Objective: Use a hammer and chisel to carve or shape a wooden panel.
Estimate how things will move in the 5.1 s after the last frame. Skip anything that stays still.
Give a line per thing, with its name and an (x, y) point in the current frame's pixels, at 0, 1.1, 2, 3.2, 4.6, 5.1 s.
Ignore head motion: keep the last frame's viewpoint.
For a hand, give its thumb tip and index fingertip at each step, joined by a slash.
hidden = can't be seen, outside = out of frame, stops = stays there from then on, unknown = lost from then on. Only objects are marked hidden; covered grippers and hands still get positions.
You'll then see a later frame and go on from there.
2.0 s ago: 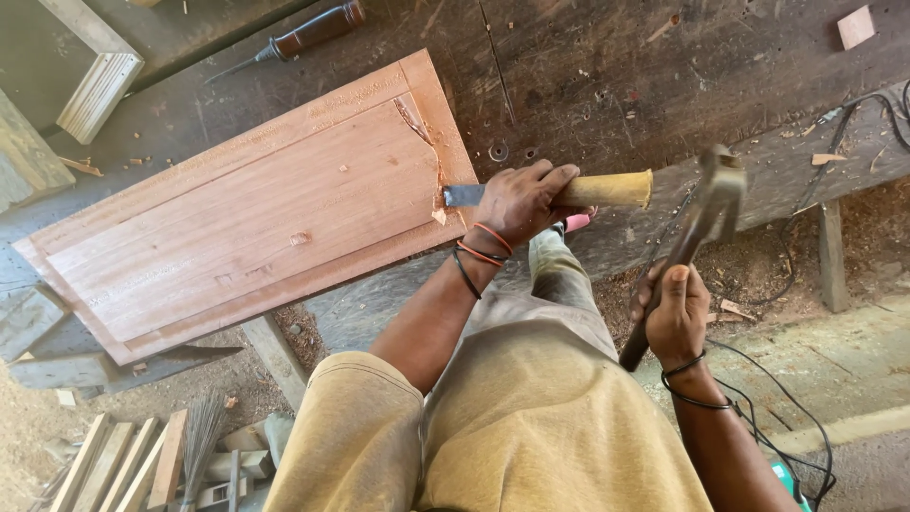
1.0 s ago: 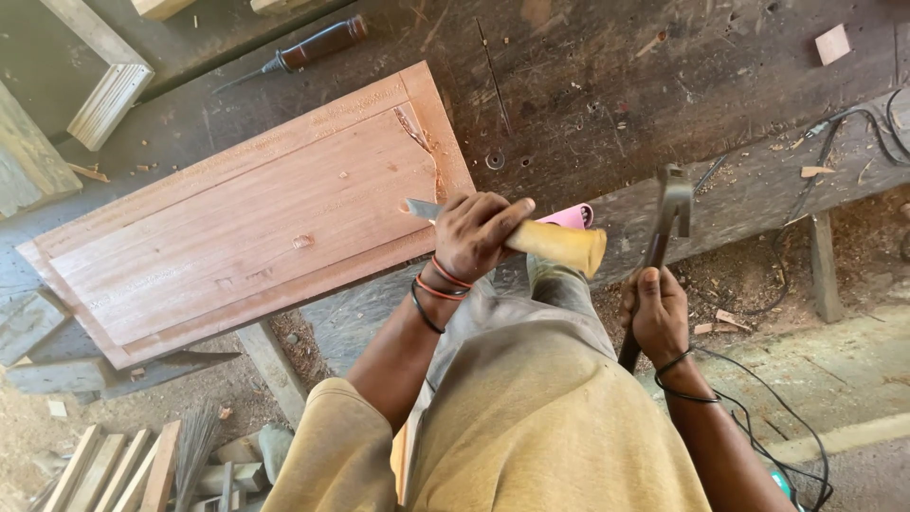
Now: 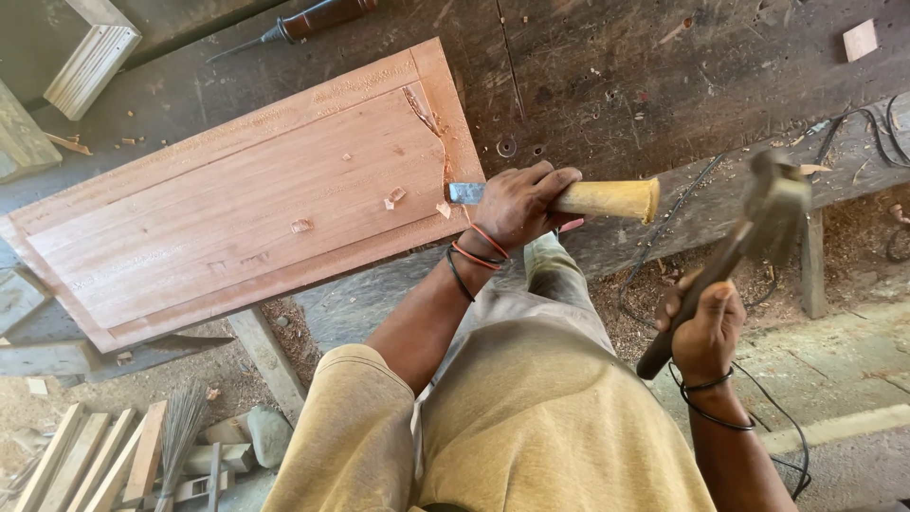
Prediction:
claw hammer: (722, 263) (711, 253) (691, 260) (680, 265) (670, 271) (689, 269)
left hand: (583, 223)/(578, 176) (588, 217)/(579, 172) (576, 220)/(576, 188) (574, 215)/(573, 184) (573, 209)/(576, 185) (568, 201)/(573, 177)
right hand: (722, 286)/(680, 290) (704, 270)/(668, 282) (695, 278)/(659, 288) (660, 294)/(638, 294) (661, 291)/(638, 300) (677, 298)/(648, 299)

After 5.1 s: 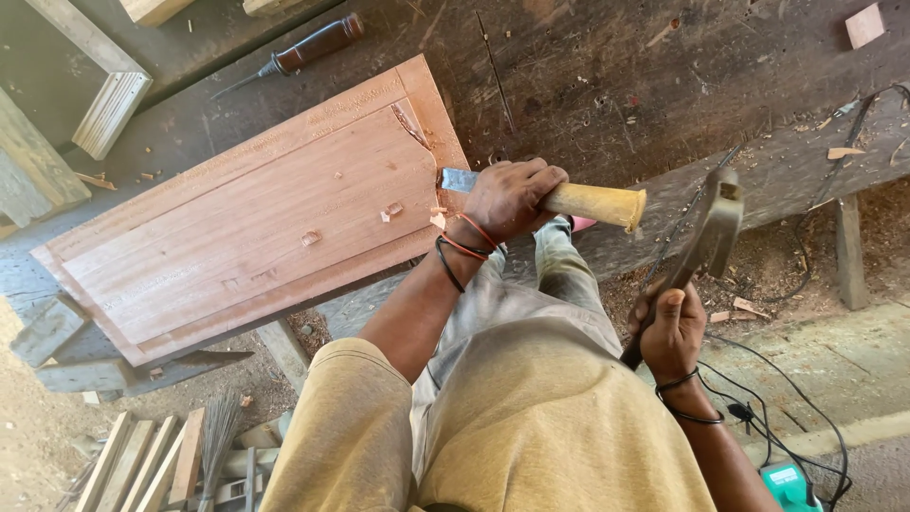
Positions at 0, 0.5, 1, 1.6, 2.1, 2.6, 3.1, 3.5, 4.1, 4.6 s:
chisel with yellow wooden handle: (546, 195) (545, 196) (543, 192) (561, 245) (478, 243) (437, 260) (418, 246) (418, 211) (579, 270) (547, 198)
claw hammer: (687, 263) (659, 255) (657, 254) (676, 263) (674, 268) (663, 270) (666, 268) (665, 265) (689, 261) (707, 266)
left hand: (559, 205)/(561, 181) (559, 204)/(562, 180) (557, 204)/(558, 179) (571, 243)/(578, 223) (480, 238)/(486, 227) (451, 256)/(455, 246) (428, 232)/(434, 212) (438, 212)/(431, 202) (596, 271)/(588, 261) (567, 202)/(554, 187)
right hand: (676, 292)/(649, 297) (646, 289)/(630, 288) (639, 282)/(630, 288) (671, 276)/(652, 288) (660, 283)/(652, 300) (646, 281)/(640, 288) (643, 282)/(642, 289) (640, 280)/(643, 288) (666, 272)/(658, 278) (688, 272)/(681, 291)

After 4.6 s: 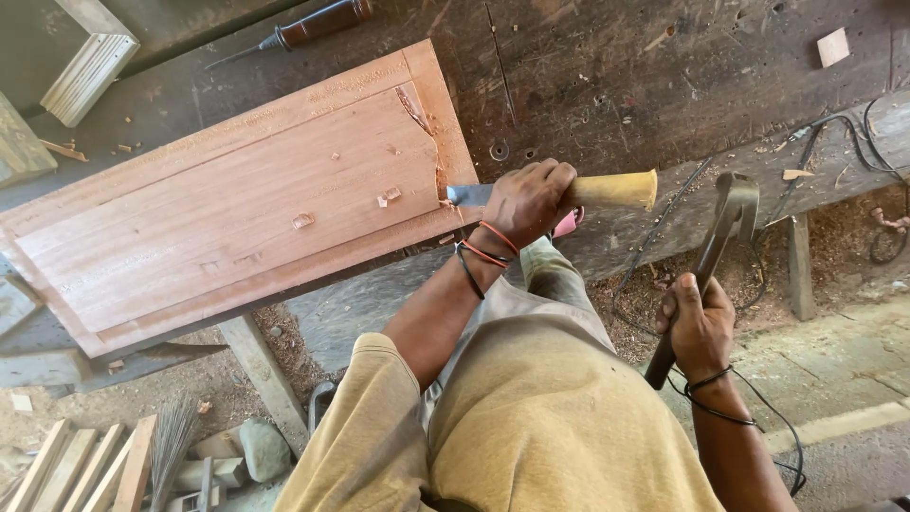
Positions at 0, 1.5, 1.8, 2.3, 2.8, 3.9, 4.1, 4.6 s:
chisel with yellow wooden handle: (557, 192) (552, 177) (551, 180) (445, 159) (477, 245) (486, 153) stops
claw hammer: (705, 270) (654, 247) (661, 245) (671, 239) (670, 244) (698, 221) (696, 219) (687, 218)
left hand: (576, 197)/(566, 180) (568, 183)/(561, 163) (570, 191)/(562, 168) (486, 173)/(475, 162) (480, 227)/(475, 187) (511, 190)/(505, 171) stops
right hand: (687, 275)/(678, 293) (650, 249)/(641, 268) (652, 251)/(641, 270) (662, 249)/(645, 266) (660, 249)/(646, 267) (683, 230)/(668, 248) (682, 230)/(668, 248) (675, 235)/(664, 252)

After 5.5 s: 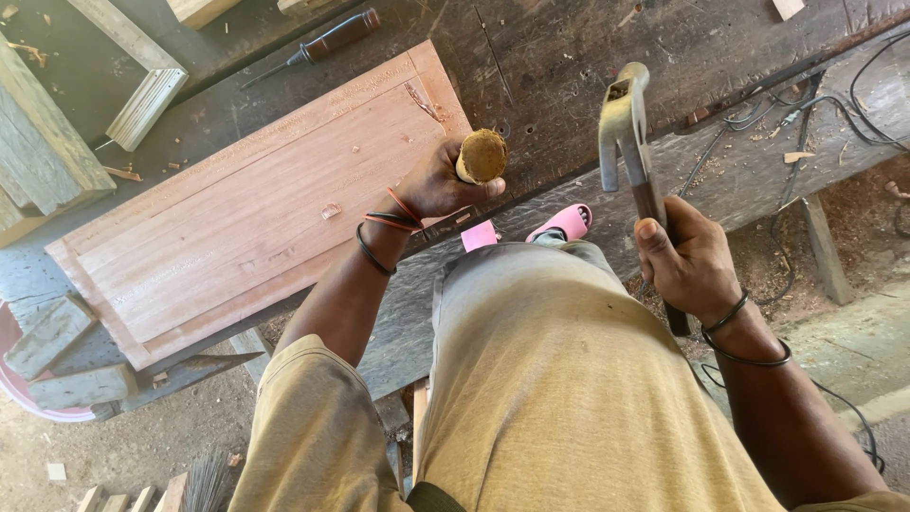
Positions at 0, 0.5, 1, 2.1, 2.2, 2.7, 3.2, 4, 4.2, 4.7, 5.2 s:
chisel with yellow wooden handle: (475, 164) (451, 163) (444, 175) (459, 159) (457, 158) hidden hidden (432, 134) (487, 81) (511, 116) (509, 137)
claw hammer: (644, 192) (535, 205) (542, 214) (576, 178) (572, 179) (550, 197) (542, 206) (577, 183) (617, 162) stops
left hand: (502, 188)/(494, 181) (490, 207)/(496, 170) (486, 216)/(489, 181) (497, 192)/(505, 167) (496, 193)/(501, 168) (492, 198)/(492, 179) (488, 203)/(491, 171) (486, 147)/(477, 133) (513, 115)/(508, 85) (529, 141)/(534, 108) (527, 163)/(537, 143)
right hand: (642, 221)/(640, 235) (562, 245)/(597, 228) (557, 254)/(590, 231) (585, 238)/(616, 225) (584, 239)/(613, 224) (568, 253)/(593, 224) (560, 254)/(590, 229) (579, 239)/(607, 227) (613, 217)/(637, 213) (617, 224)/(642, 218) (617, 223)/(640, 212)

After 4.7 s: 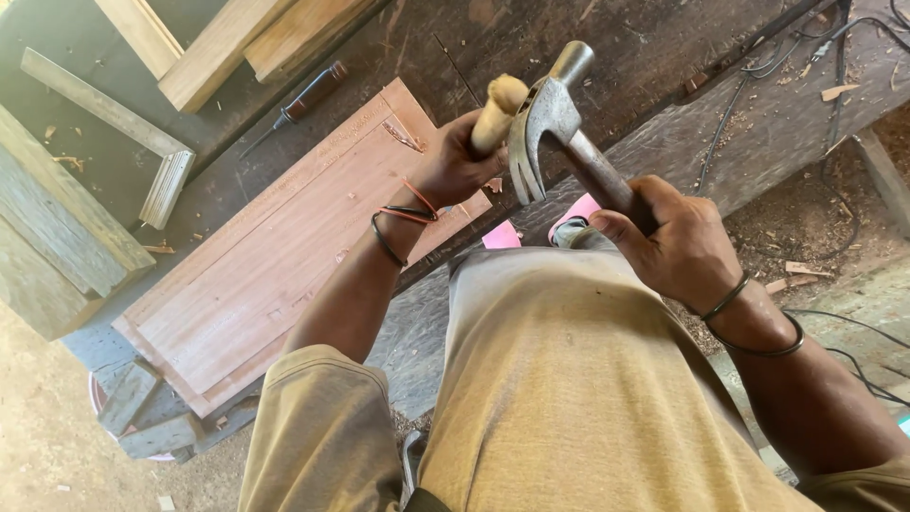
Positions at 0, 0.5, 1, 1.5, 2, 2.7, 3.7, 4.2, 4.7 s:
chisel with yellow wooden handle: (488, 131) (491, 150) (487, 152) (530, 224) (416, 223) (346, 114) (498, 70) (488, 75) (497, 69)
claw hammer: (590, 165) (590, 164) (589, 161) (692, 210) (681, 192) (648, 153) (686, 109) (595, 86) (785, 43)
left hand: (509, 151)/(508, 119) (513, 172)/(520, 151) (511, 175)/(515, 160) (559, 230)/(557, 205) (440, 216)/(433, 167) (397, 120)/(384, 115) (521, 102)/(523, 84) stops
right hand: (595, 220)/(627, 209) (594, 219)/(623, 204) (597, 221)/(626, 203) (669, 241)/(690, 241) (677, 216)/(683, 215) (650, 179)/(645, 180) (654, 164)/(667, 154) (639, 129)/(662, 110) (682, 86)/(694, 95)

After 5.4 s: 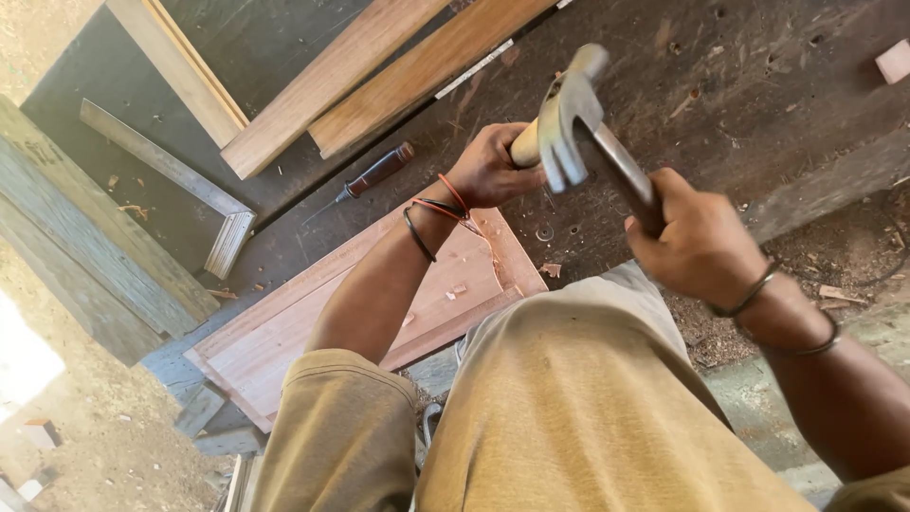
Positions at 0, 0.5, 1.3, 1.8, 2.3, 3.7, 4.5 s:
claw hammer: (614, 159) (621, 153) (627, 153) (666, 134) (627, 160) (690, 176) (606, 141)
left hand: (546, 173)/(554, 150) (546, 166)/(550, 144) (541, 170)/(542, 155) (537, 165)/(528, 157) (532, 170)/(526, 152) (542, 149)/(527, 146) (538, 157)/(535, 144)
right hand: (640, 222)/(655, 211) (644, 206)/(658, 193) (640, 207)/(654, 191) (634, 192)/(641, 187) (625, 214)/(635, 205) (662, 202)/(678, 212) (623, 187)/(647, 193)

